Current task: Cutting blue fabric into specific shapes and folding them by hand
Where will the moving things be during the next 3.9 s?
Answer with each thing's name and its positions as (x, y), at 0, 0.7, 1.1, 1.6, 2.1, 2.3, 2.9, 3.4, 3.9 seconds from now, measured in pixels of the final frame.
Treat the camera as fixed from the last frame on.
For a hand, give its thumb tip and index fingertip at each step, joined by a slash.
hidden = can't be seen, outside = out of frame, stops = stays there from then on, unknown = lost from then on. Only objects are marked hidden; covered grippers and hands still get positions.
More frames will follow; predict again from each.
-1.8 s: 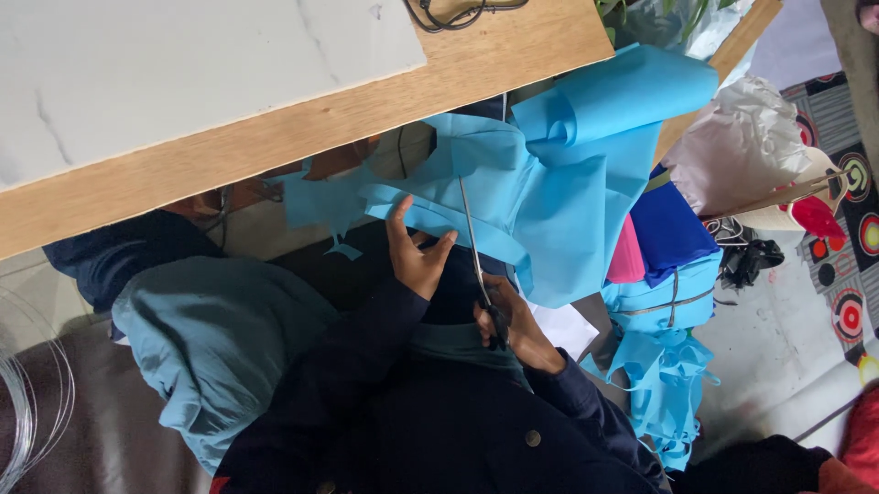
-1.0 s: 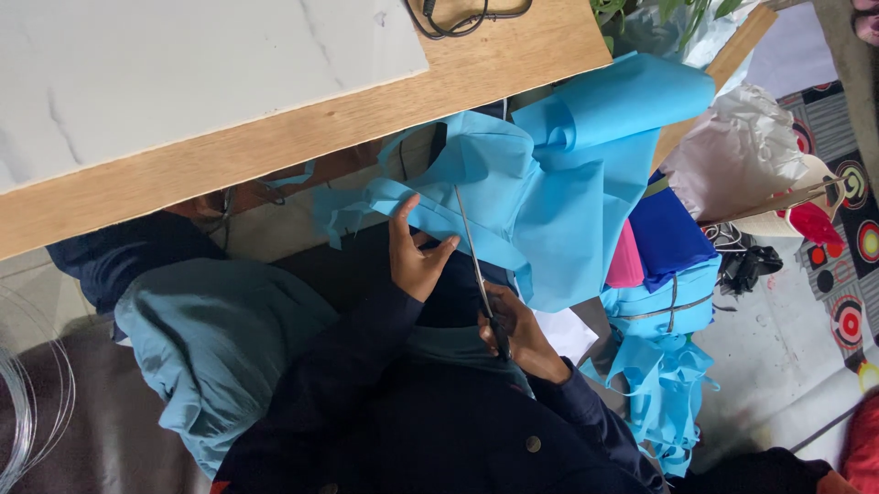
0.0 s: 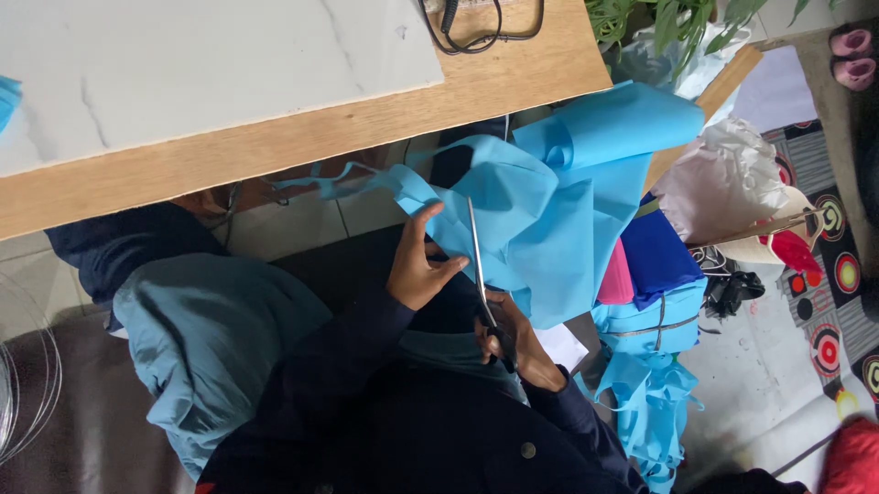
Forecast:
black-handled scissors: (483, 302) (482, 302) (483, 306) (480, 305) (479, 306) (479, 307) (479, 309) (478, 314) (470, 318)
left hand: (464, 256)/(440, 204) (461, 260)/(437, 200) (459, 262)/(439, 198) (442, 242)/(436, 198) (451, 248)/(441, 196) (448, 249)/(437, 196) (443, 251)/(433, 194) (442, 260)/(434, 199) (429, 247)/(434, 203)
right hand: (484, 338)/(474, 296) (481, 343)/(475, 296) (481, 354)/(478, 303) (479, 354)/(476, 302) (482, 351)/(471, 304) (481, 352)/(472, 304) (477, 362)/(473, 308) (484, 367)/(478, 312) (471, 364)/(469, 312)

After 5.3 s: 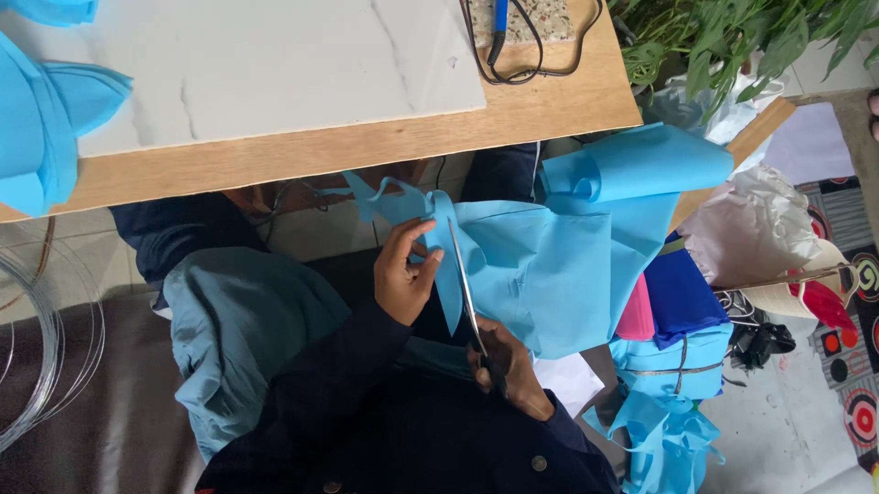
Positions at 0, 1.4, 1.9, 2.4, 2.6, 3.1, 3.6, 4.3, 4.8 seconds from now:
black-handled scissors: (474, 324) (477, 316) (476, 315) (477, 317) (476, 315) (479, 310) (482, 307) (486, 305) (513, 335)
left hand: (439, 250)/(434, 225) (452, 270)/(448, 238) (451, 269)/(450, 242) (449, 269)/(442, 252) (449, 268)/(444, 254) (460, 283)/(461, 265) (459, 287)/(465, 265) (466, 298)/(474, 275) (449, 299)/(457, 250)
right hand: (476, 371)/(471, 316) (481, 367)/(469, 312) (475, 369)/(474, 314) (474, 368)/(477, 312) (477, 368)/(474, 309) (483, 367)/(474, 307) (484, 368)/(481, 306) (491, 365)/(484, 301) (548, 406)/(516, 355)

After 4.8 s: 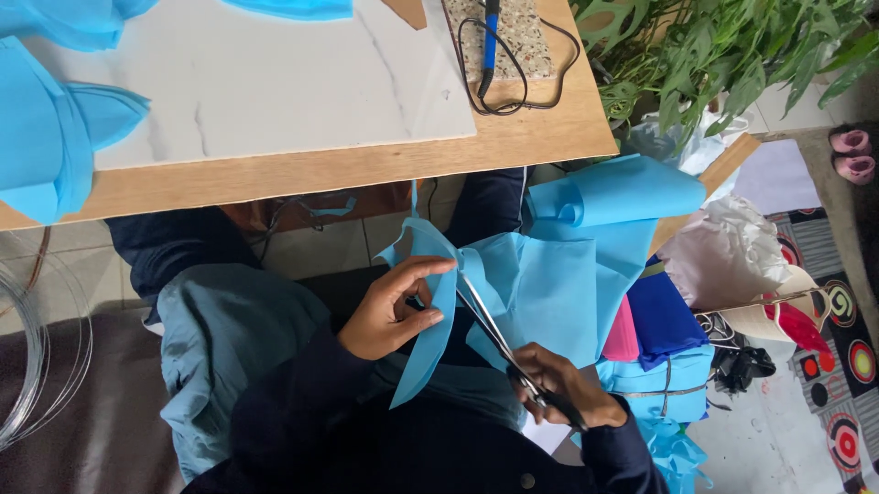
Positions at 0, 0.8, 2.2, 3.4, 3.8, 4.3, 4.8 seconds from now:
black-handled scissors: (503, 349) (480, 349) (491, 356) (477, 355) (502, 318) (581, 105) (553, 74)
large light blue fabric sheet: (534, 291) (549, 275) (522, 263) (523, 271) (517, 281) stops
light blue fabric petal: hidden hidden hidden hidden (373, 369) (398, 311) (436, 279)
left hand: (442, 312)/(450, 265) (417, 323)/(428, 305) (396, 351)/(417, 329) (399, 353)/(420, 330) (393, 338)/(413, 310) (391, 302)/(400, 255) (432, 278)/(431, 227)
right hand: (537, 416)/(506, 370) (499, 411)/(478, 351) (526, 407)/(485, 355) (508, 412)/(476, 351) (526, 387)/(499, 322) (577, 150)/(595, 119) (564, 111)/(557, 84)

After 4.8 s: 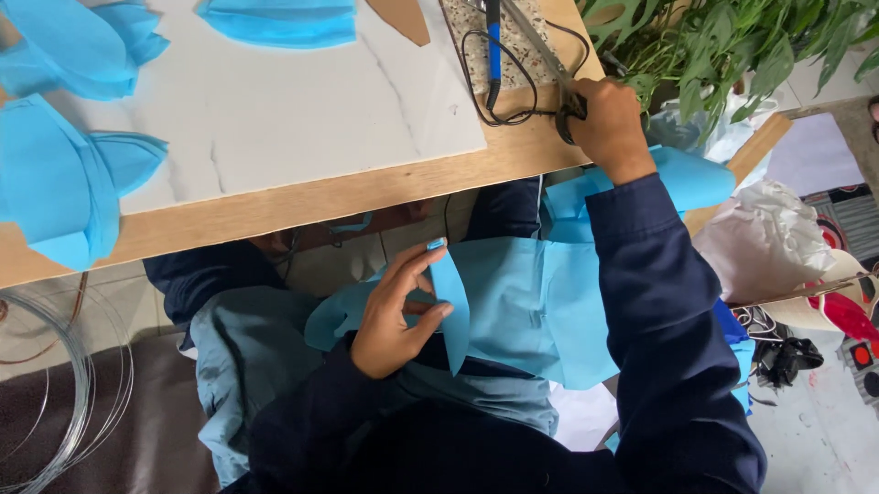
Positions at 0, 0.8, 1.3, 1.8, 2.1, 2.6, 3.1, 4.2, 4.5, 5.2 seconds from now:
black-handled scissors: (562, 78) (564, 82) (564, 82) (564, 82) (564, 82) (564, 82) (564, 82) (551, 313) (526, 336) (518, 333)
light blue fabric petal: (452, 305) (467, 320) (464, 320) (463, 322) (463, 323) (463, 324) (460, 311) (479, 311) (495, 325) (492, 325)
left hand: (448, 303)/(444, 252) (460, 311)/(466, 260) (457, 311)/(452, 300) (456, 313)/(458, 301) (454, 313)/(465, 299) (458, 313)/(474, 289) (451, 305)/(455, 262) (473, 305)/(468, 244) (490, 319)/(491, 264) (487, 318)/(490, 269)
right hand: (575, 116)/(567, 89) (455, 283)/(456, 213) (459, 281)/(464, 214) (453, 280)/(459, 222) (455, 277)/(461, 219) (458, 276)/(466, 218) (560, 154)/(557, 136) (570, 391)/(537, 304) (550, 408)/(512, 330) (518, 391)/(504, 312)

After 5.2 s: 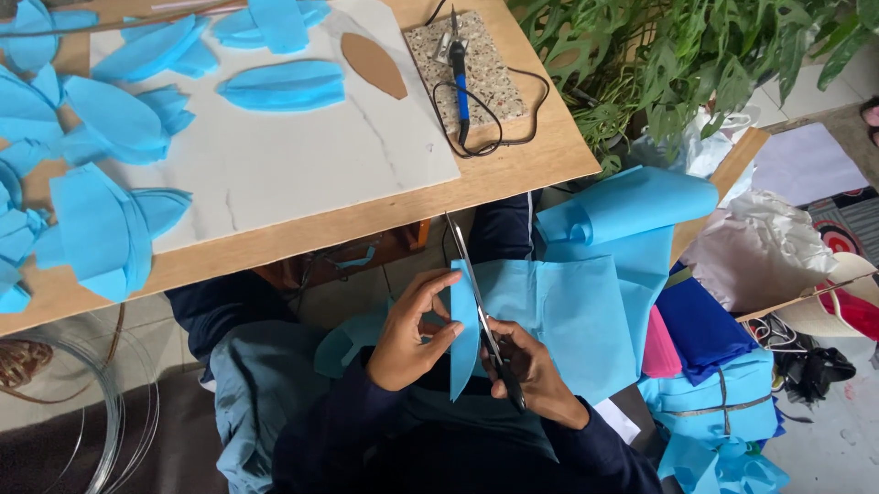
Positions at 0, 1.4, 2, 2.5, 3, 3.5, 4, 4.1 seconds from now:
black-handled scissors: (488, 333) (479, 327) (484, 324) (561, 136) (528, 115) stops
light blue fabric petal: (464, 328) (456, 329) (461, 338) (438, 313) (408, 284) (383, 265) (390, 304) (398, 332)
left hand: (460, 322)/(458, 278) (453, 325)/(453, 278) (458, 330)/(459, 284) (434, 313)/(424, 262) (409, 288)/(374, 241) (385, 278)/(316, 249) (297, 293)/(332, 248) (362, 289)/(401, 273)
right hand: (491, 387)/(480, 319) (484, 386)/(476, 318) (483, 380)/(480, 317) (562, 171)/(573, 141) (538, 152)/(537, 127) (417, 320)/(434, 279) (435, 305)/(433, 311) (444, 316)/(436, 329)

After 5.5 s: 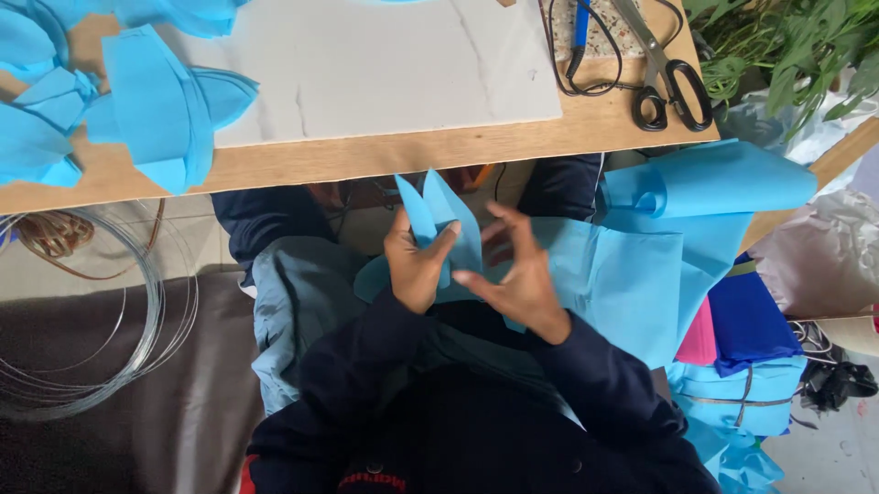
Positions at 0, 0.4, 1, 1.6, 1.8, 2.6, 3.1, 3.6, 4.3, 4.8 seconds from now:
light blue fabric petal: (455, 226) (435, 222) (429, 80) (437, 75) stops
light blue fabric petal: (415, 213) (382, 211) (341, 240) (363, 209) (378, 194) outside outside outside outside outside
left hand: (451, 225)/(432, 202) (428, 198)/(415, 188) (306, 226)/(358, 197) (360, 193)/(373, 172) (360, 175)/(369, 157) outside outside outside outside outside
right hand: (457, 276)/(496, 205) (461, 253)/(461, 243) (458, 85)/(454, 69) (376, 254)/(380, 204) (409, 200)/(410, 195) outside outside outside outside outside

